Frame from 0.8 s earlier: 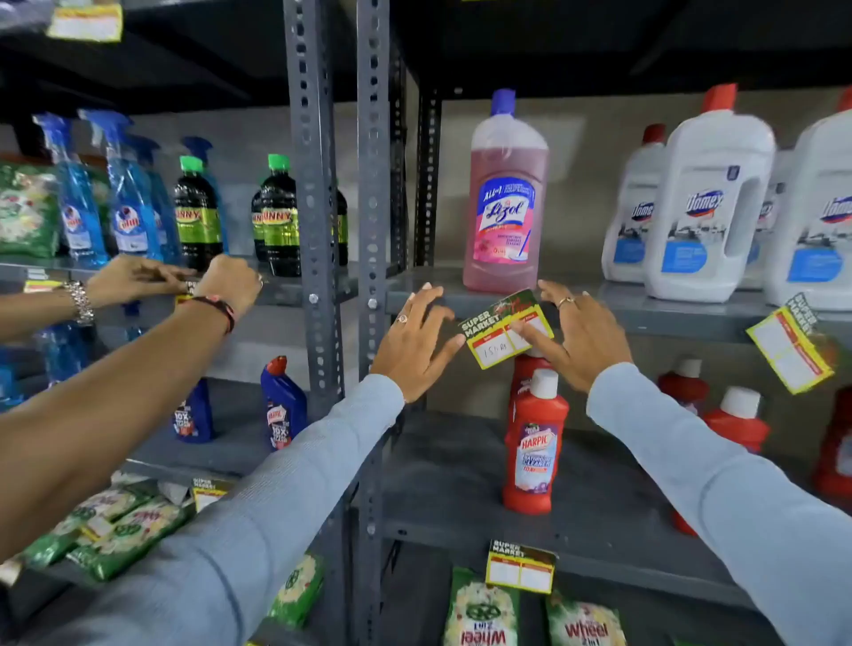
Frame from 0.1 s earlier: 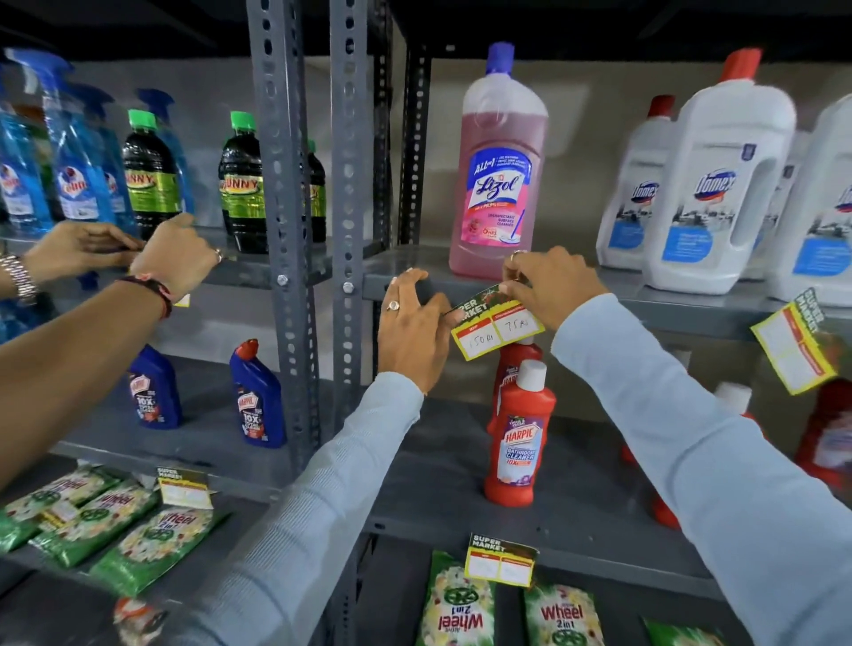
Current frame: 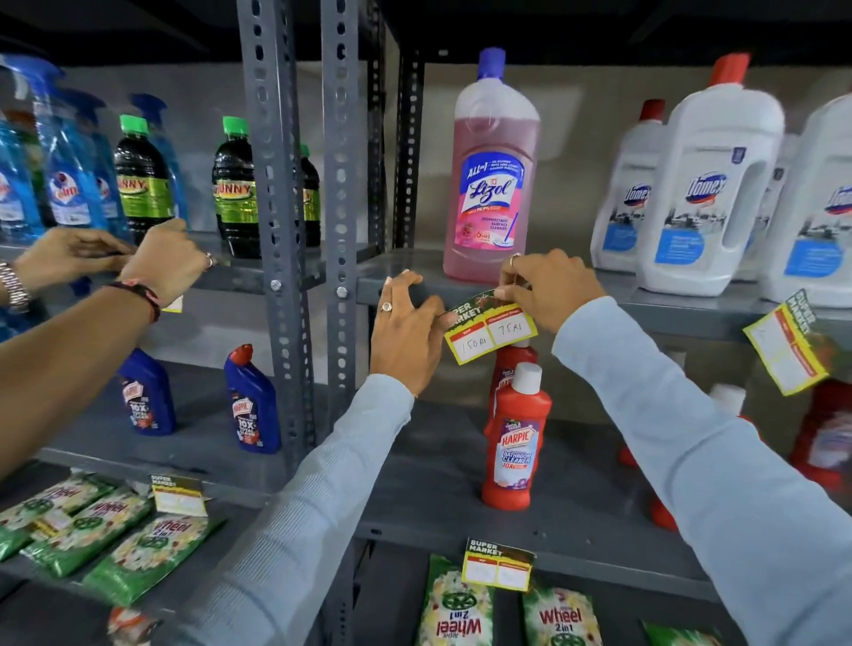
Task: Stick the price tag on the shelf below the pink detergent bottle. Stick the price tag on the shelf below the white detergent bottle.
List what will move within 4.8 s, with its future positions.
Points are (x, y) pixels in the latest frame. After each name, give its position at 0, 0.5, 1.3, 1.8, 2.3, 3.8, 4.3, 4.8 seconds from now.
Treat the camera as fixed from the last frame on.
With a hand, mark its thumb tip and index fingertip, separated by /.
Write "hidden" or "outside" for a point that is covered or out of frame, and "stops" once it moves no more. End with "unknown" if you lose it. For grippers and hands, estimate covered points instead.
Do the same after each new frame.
yellow supermarket price tag: (487, 328) (466, 366) (472, 322) (471, 323) (471, 322) (446, 320) stops
yellow supermarket price tag: (788, 344) (788, 344) (788, 344) (788, 344) (788, 344) (763, 384) (772, 366) (760, 352)
left hand: (445, 314)/(434, 323) (444, 339)/(428, 343) (451, 296)/(438, 303) (452, 295)/(444, 282) (450, 292)/(444, 283) (778, 358)/(774, 363) (781, 346)/(775, 344) (778, 324)/(768, 315)
right hand: (497, 286)/(507, 291) (496, 345)/(502, 342) (502, 298)/(515, 310) (475, 291)/(504, 282) (497, 304)/(512, 283) (829, 362)/(824, 367) (841, 343)/outside (840, 322)/outside

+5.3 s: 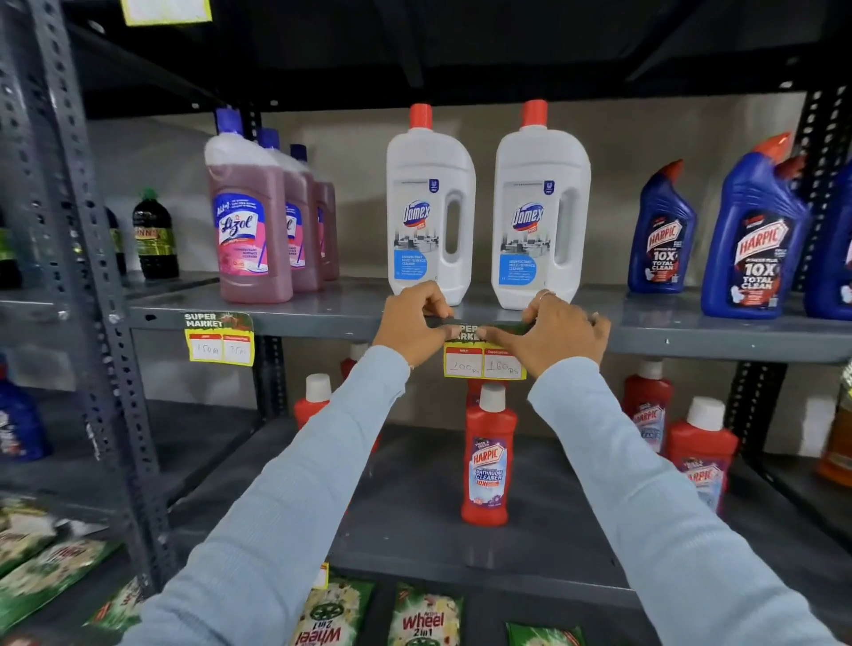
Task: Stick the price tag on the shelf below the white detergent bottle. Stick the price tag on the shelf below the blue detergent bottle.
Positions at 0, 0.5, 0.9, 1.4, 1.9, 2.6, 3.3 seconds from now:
yellow supermarket price tag: (483, 353) (484, 352) (444, 351) stops
yellow supermarket price tag: outside outside outside (845, 375) (843, 389) (809, 378) (810, 369)
left hand: (455, 330)/(445, 318) (452, 335)/(450, 325) (549, 348)/(536, 322) outside/(807, 374) outside/(833, 370) outside/(817, 350) outside/(814, 342)
right hand: (486, 323)/(530, 323) (502, 371)/(534, 322) (742, 375)/(764, 338) outside outside outside outside

